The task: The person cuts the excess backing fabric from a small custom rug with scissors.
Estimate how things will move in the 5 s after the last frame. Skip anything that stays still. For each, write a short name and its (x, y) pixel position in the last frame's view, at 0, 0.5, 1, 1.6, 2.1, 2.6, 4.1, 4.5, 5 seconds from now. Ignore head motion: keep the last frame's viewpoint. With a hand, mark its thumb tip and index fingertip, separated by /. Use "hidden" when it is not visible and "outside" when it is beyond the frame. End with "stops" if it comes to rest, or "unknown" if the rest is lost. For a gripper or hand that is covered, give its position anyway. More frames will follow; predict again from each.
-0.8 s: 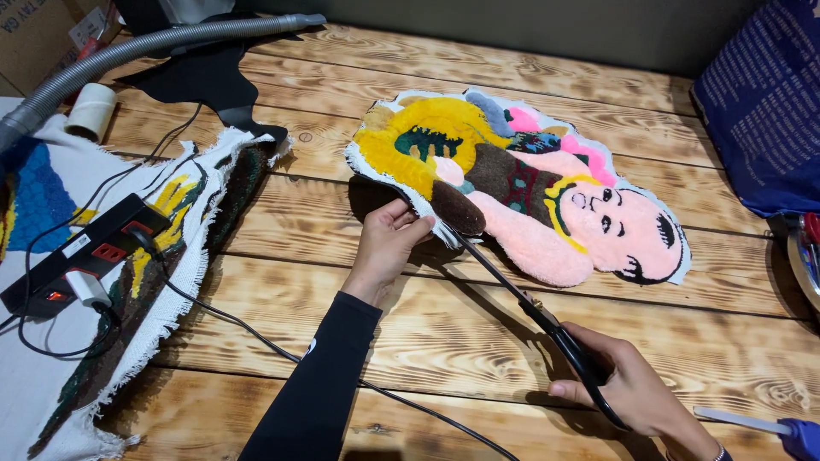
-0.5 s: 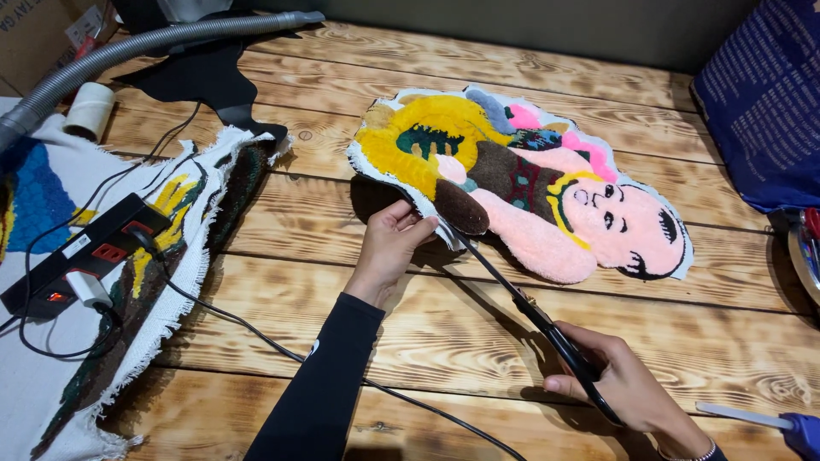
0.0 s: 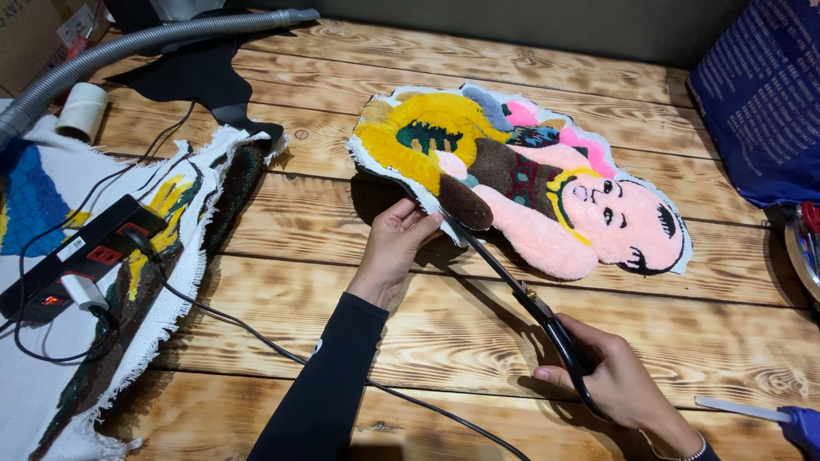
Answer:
large black scissors: (533, 303) (534, 300) (535, 301) (526, 308) (520, 311) (519, 313) (529, 306) (535, 295) (532, 296)
right hand: (539, 374)/(555, 317) (530, 369)/(553, 313) (528, 364)/(554, 315) (524, 380)/(543, 330) (522, 375)/(528, 338) (521, 381)/(526, 340) (547, 370)/(542, 332) (551, 355)/(547, 314) (561, 355)/(542, 319)

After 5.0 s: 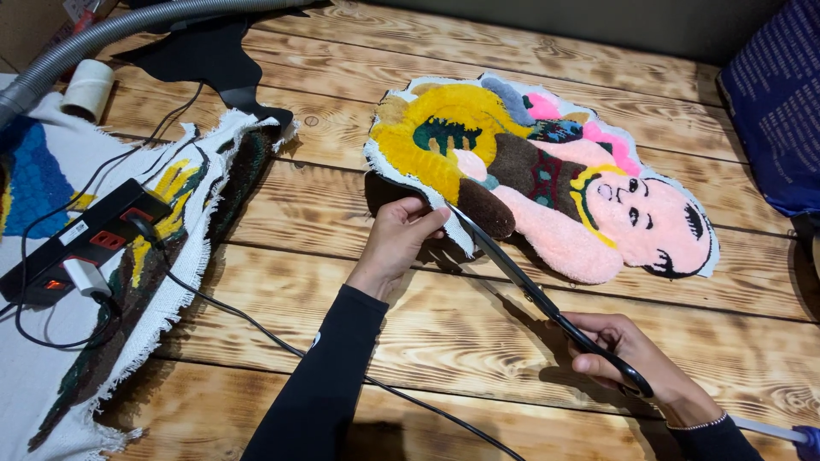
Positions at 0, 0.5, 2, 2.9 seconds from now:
left hand: (446, 212)/(450, 208) (445, 213)/(449, 208) (424, 199)/(430, 195) (424, 208)/(429, 204)
right hand: (571, 366)/(552, 326) (573, 372)/(556, 328) (568, 362)/(549, 315) (564, 353)/(539, 311)

